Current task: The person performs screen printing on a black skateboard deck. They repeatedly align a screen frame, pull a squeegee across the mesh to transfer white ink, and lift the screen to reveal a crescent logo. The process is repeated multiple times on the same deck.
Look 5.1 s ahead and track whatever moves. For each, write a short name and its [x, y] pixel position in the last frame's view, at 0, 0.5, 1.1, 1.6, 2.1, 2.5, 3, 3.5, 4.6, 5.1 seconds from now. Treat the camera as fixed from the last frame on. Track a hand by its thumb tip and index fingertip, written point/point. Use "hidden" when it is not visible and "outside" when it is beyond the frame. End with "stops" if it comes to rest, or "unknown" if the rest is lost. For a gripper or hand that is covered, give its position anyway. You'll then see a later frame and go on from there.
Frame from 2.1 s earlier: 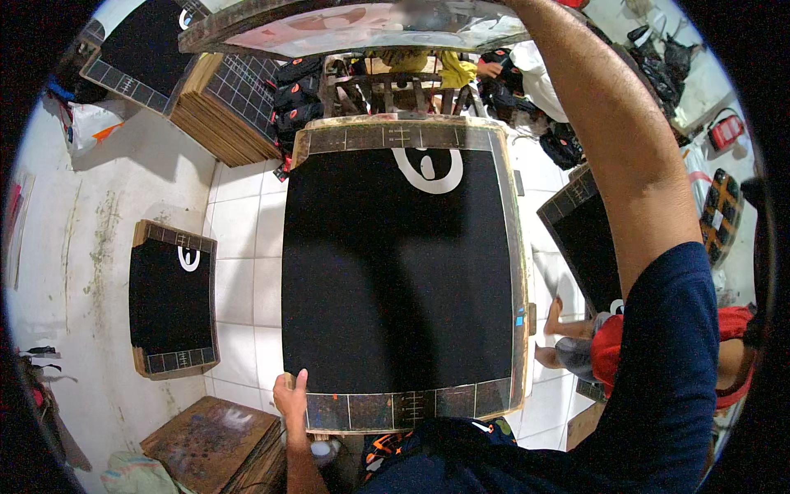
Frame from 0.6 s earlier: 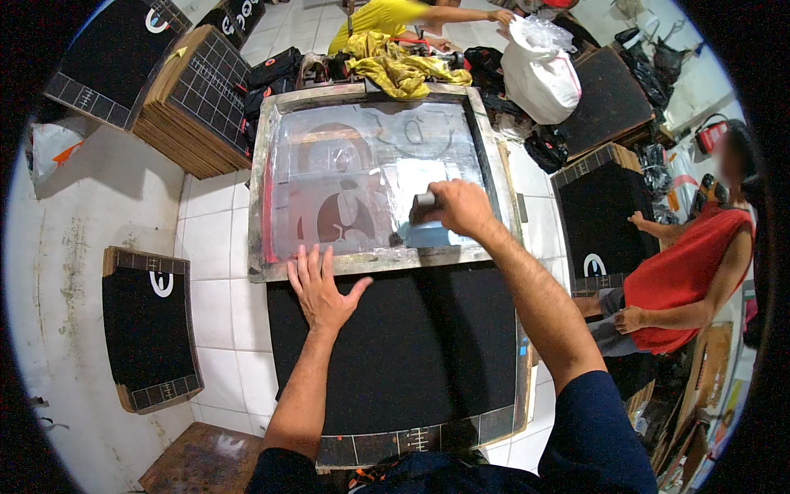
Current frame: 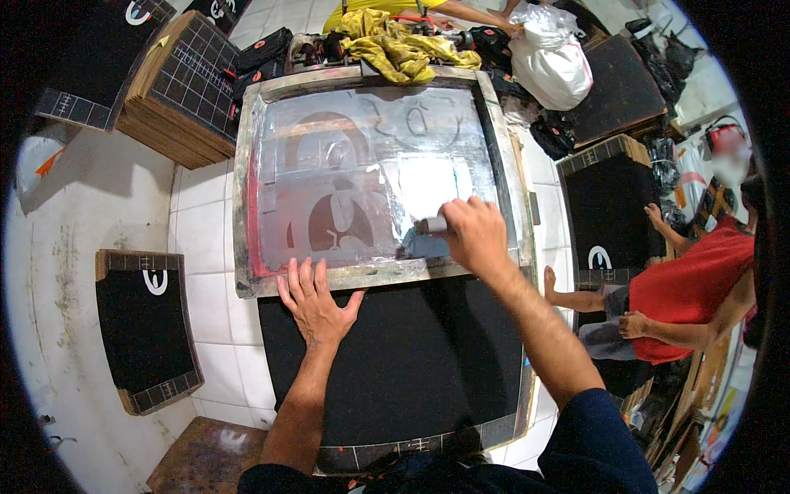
wooden screen printing frame: [374, 179] [374, 181] [371, 179] [379, 179] [373, 184] [366, 180] [372, 167] [338, 10] outside outside
small squeegee: [438, 230] [434, 214] [431, 148] [436, 237] [447, 233] [429, 133] [466, 219] hidden outside outside
board with black printed fabric: hidden hidden hidden hidden hidden hidden hidden hidden [128, 405] [195, 372]
left hand: [357, 291]/[322, 262] [352, 289]/[321, 261] [350, 286]/[321, 263] [347, 283]/[325, 261] [355, 287]/[327, 266] [357, 291]/[329, 269] [344, 269]/[302, 237] [264, 374]/[261, 376] [123, 482]/[129, 488] outside
right hand: [445, 223]/[445, 210] [449, 209]/[444, 198] [428, 161]/[433, 143] [451, 237]/[447, 230] [455, 239]/[451, 215] [435, 154]/[437, 122] [462, 233]/[492, 205] outside outside outside

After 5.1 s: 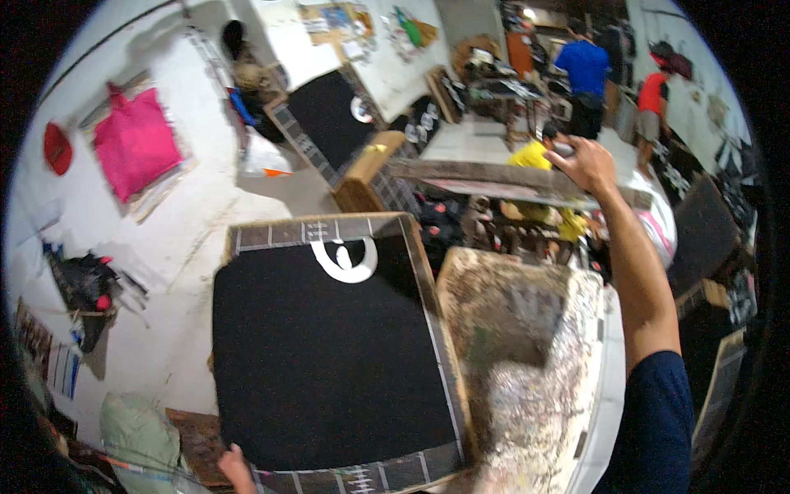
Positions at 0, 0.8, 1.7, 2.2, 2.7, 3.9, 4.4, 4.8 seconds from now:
wooden screen printing frame: [512, 185] [520, 189] [522, 178] [523, 169] [519, 171] [503, 294] stops
small squeegee: [562, 148] [559, 147] hidden hidden hidden [536, 290] [536, 285] [532, 325]
board with black printed fabric: [333, 352] [490, 387] [493, 378] [497, 375] [499, 366] [490, 367] stops
left hand: [232, 442]/[237, 455] [377, 435]/[361, 441] [414, 385]/[392, 367] [538, 291]/[530, 271] [530, 279]/[519, 261] [473, 363]/[460, 330] [471, 359]/[459, 328] [468, 351]/[462, 330]
right hand: [545, 154]/[569, 149] [544, 154]/[569, 147] [545, 134]/[571, 128] [540, 107]/[568, 101] [537, 109]/[557, 96] [545, 296]/[540, 287] [541, 291]/[542, 282] [541, 327]/[540, 320]

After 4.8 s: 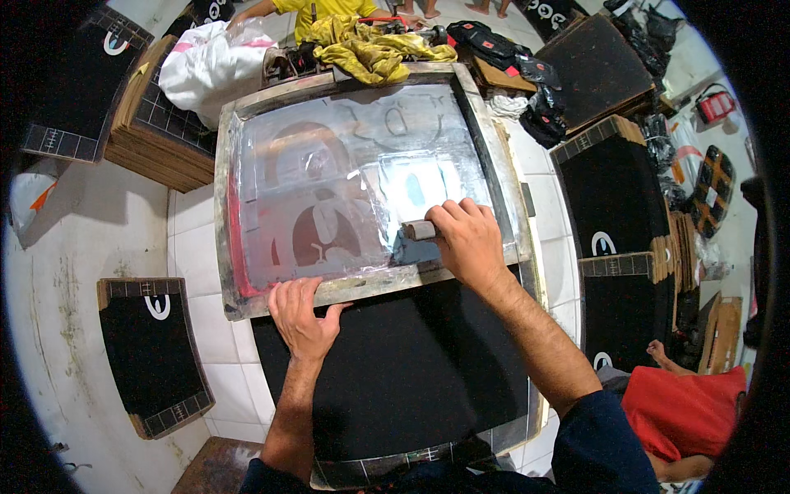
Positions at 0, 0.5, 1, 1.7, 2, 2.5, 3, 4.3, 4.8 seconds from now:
wooden screen printing frame: [362, 188] [357, 187] [361, 187] [352, 189] [357, 189] [324, 90] [366, 3] [273, 3] [303, 21]
small squeegee: [425, 232] [409, 159] [427, 226] [405, 134] [440, 257] [493, 2] hidden hidden hidden
board with black printed fabric: hidden hidden hidden hidden hidden hidden hidden [159, 388] [387, 310]
left hand: [342, 300]/[317, 279] [342, 302]/[317, 280] [344, 300]/[317, 282] [347, 304]/[321, 285] [348, 304]/[322, 285] [216, 250]/[143, 241] [309, 428]/[309, 423] outside [303, 434]/[294, 449]
right hand: [440, 230]/[435, 221] [414, 165]/[417, 151] [447, 227]/[441, 214] [411, 145]/[409, 119] [455, 267]/[447, 248] [448, 32]/[495, 4] unknown

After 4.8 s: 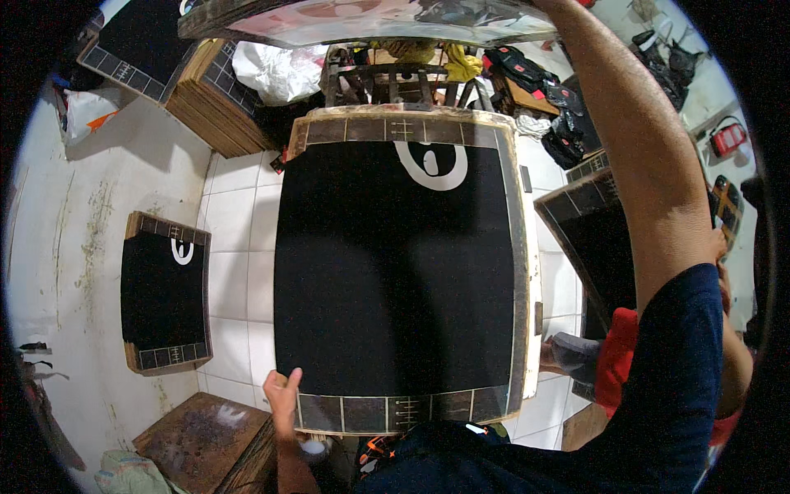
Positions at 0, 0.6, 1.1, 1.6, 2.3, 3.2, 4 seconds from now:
wooden screen printing frame: [377, 21] [360, 20] [398, 87] [390, 145] [385, 146] [390, 146] [383, 141]
small squeegee: hidden hidden [474, 49] [443, 176] [439, 155] [442, 153] [453, 168]
left hand: [298, 369]/[285, 384] [303, 366]/[281, 371] [254, 212]/[257, 192] [365, 231]/[333, 205] [367, 242]/[340, 207] [359, 238]/[344, 211] [366, 226]/[345, 206]
right hand: outside outside [449, 61]/[478, 42] [445, 184]/[449, 168] [443, 162]/[450, 149] [444, 162]/[449, 144] [459, 176]/[461, 159]

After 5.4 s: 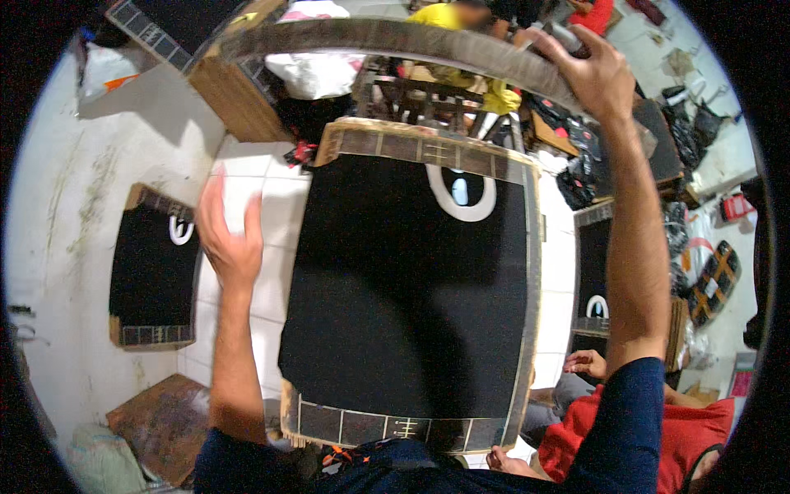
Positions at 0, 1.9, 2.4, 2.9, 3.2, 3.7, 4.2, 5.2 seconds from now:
wooden screen printing frame: [401, 47] hidden hidden hidden [460, 36] [440, 27] [437, 41] [392, 33]
board with black printed fabric: hidden [308, 314] [314, 320] [272, 302] [181, 292] [162, 286] [391, 294] [401, 293]
left hand: [253, 206]/[221, 182] [302, 389]/[277, 372] [289, 405]/[290, 400] [239, 389]/[242, 391] [123, 382]/[121, 382] [101, 452]/[109, 447] [267, 387]/[262, 384] [283, 381]/[265, 380]

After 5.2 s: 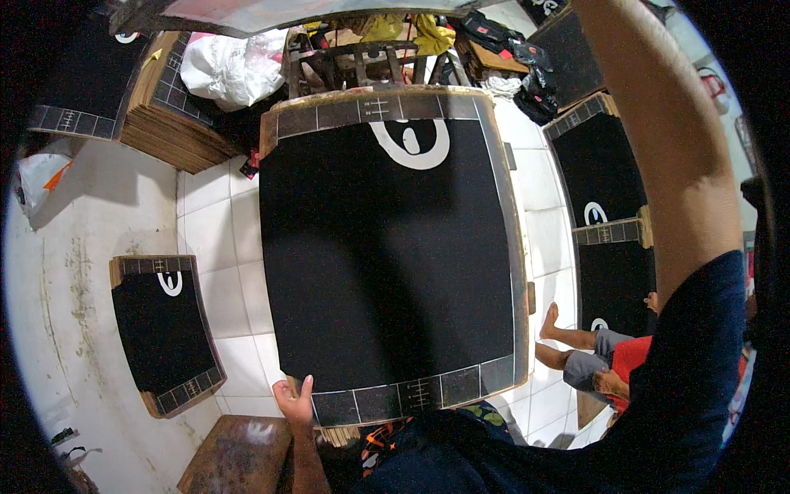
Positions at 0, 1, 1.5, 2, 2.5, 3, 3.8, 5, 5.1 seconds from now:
wooden screen printing frame: [284, 10] [364, 135] [362, 137] [365, 136] [363, 139] [366, 135] [357, 132] outside outside
small squeegee: hidden [409, 125] [415, 170] [420, 179] [416, 134] [422, 179] [407, 99] outside outside
left hand: [306, 378]/[289, 383] [349, 234]/[316, 204] [347, 238]/[317, 207] [346, 234]/[318, 206] [341, 237]/[321, 211] [342, 232]/[321, 209] [344, 231]/[322, 210] [276, 362]/[278, 365] [306, 395]/[316, 395]
right hand: outside [410, 135]/[416, 119] [424, 169]/[423, 154] [435, 180]/[427, 167] [418, 144]/[422, 125] [440, 183]/[430, 173] [414, 109]/[413, 88] outside outside

